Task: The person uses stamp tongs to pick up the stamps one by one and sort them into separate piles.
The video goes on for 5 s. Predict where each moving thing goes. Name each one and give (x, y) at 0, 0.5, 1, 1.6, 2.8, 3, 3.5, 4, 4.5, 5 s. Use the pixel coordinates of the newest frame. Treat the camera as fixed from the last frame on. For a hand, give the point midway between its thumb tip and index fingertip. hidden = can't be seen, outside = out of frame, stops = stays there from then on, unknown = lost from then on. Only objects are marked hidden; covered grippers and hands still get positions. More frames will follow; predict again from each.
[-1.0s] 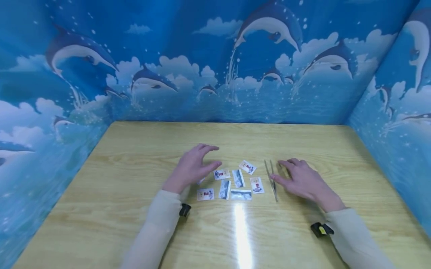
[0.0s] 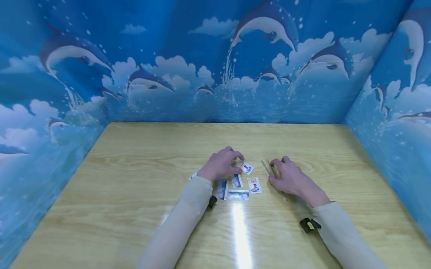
metal stamp tongs: (271, 173) (274, 171) (274, 170) (269, 173) (269, 168) (272, 167) (283, 162) (294, 157) (300, 152) (301, 145)
white stamp with red and blue figure: (246, 168) (247, 168) (246, 168) (246, 168) (250, 166) (253, 163) (265, 157) (275, 149) (282, 144) (284, 139)
left hand: (243, 167) (243, 167) (243, 166) (243, 166) (243, 167) (243, 168) (251, 174) (254, 182) stops
right hand: (270, 170) (271, 170) (270, 169) (265, 174) (266, 170) (270, 168) (281, 163) (292, 157) (297, 151) (299, 145)

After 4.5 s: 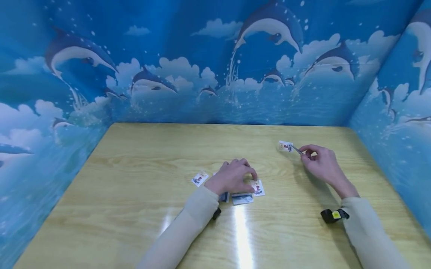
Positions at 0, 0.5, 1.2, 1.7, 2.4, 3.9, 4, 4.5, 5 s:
metal stamp tongs: (304, 155) (305, 148) (306, 145) (310, 146) (290, 173) (277, 186) (277, 186) (278, 185) (281, 182)
white stamp with red and blue figure: (259, 188) (259, 187) (260, 185) (259, 185) (259, 185) (259, 185) (259, 185) (261, 182) (264, 176)
left hand: (256, 187) (256, 185) (256, 183) (257, 183) (257, 183) (257, 183) (256, 183) (255, 179) (244, 174)
right hand: (301, 154) (303, 147) (305, 145) (309, 146) (289, 173) (273, 188) (273, 188) (275, 186) (279, 182)

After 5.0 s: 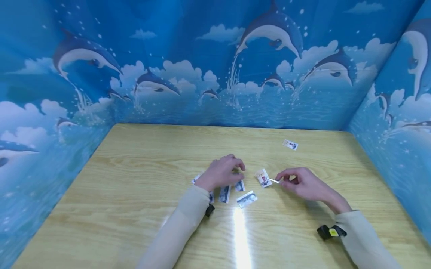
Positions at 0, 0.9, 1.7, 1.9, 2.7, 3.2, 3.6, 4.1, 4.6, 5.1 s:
metal stamp tongs: (281, 183) (291, 174) (304, 161) (304, 158) (306, 157) (307, 156) (308, 158) (311, 156) (301, 159) (284, 167)
white stamp with red and blue figure: (264, 178) (275, 166) (287, 153) (289, 150) (293, 150) stops
left hand: (244, 175) (224, 176) stops
right hand: (279, 183) (290, 173) (301, 161) (302, 158) (305, 157) (305, 157) (306, 157) (309, 156) (297, 159) (280, 168)

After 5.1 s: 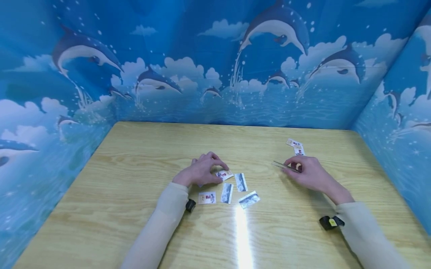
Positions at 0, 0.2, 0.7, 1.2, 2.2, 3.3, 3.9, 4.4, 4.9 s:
metal stamp tongs: (288, 167) (283, 171) (271, 176) (259, 176) (247, 176) (247, 174) (258, 168) (278, 163) (292, 161)
white stamp with red and blue figure: (224, 175) (225, 175) (225, 175) (225, 175) (224, 175) (226, 172) (239, 163) (258, 157) (273, 154)
left hand: (225, 176) (225, 176) (225, 176) (224, 176) (225, 176) (216, 171) (202, 180) (205, 178) (206, 178)
right hand: (283, 168) (278, 173) (267, 177) (256, 178) (243, 178) (245, 176) (258, 170) (278, 165) (292, 163)

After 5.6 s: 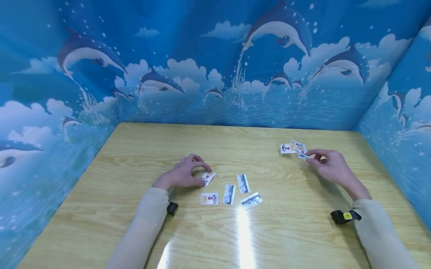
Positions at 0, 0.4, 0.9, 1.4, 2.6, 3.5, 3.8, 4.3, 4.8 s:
metal stamp tongs: (308, 157) (311, 157) (311, 155) (314, 154) (284, 166) (268, 173) (260, 176) (246, 178) (234, 179)
right hand: (306, 158) (309, 157) (310, 156) (312, 155) (282, 168) (266, 176) (257, 177) (243, 180) (231, 181)

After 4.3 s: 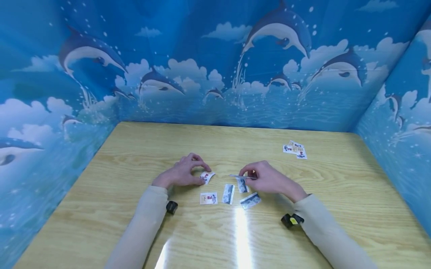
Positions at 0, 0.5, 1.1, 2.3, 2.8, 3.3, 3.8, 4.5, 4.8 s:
metal stamp tongs: (246, 178) (233, 178) (227, 179) (225, 177) (232, 173) (254, 165) (274, 162) (293, 158) (298, 156)
white stamp with red and blue figure: (207, 177) (207, 177) (207, 177) (208, 177) (216, 170) (237, 160) (257, 155) (278, 150) (283, 148)
white stamp with red and blue figure: (209, 198) (209, 198) (209, 198) (209, 198) (209, 198) (208, 198) (210, 194) (205, 186) (205, 185)
left hand: (207, 178) (207, 178) (207, 177) (207, 176) (206, 176) (207, 196) (207, 193) (204, 186) (204, 185)
right hand: (243, 180) (230, 181) (222, 180) (223, 178) (230, 175) (252, 167) (273, 163) (293, 159) (298, 157)

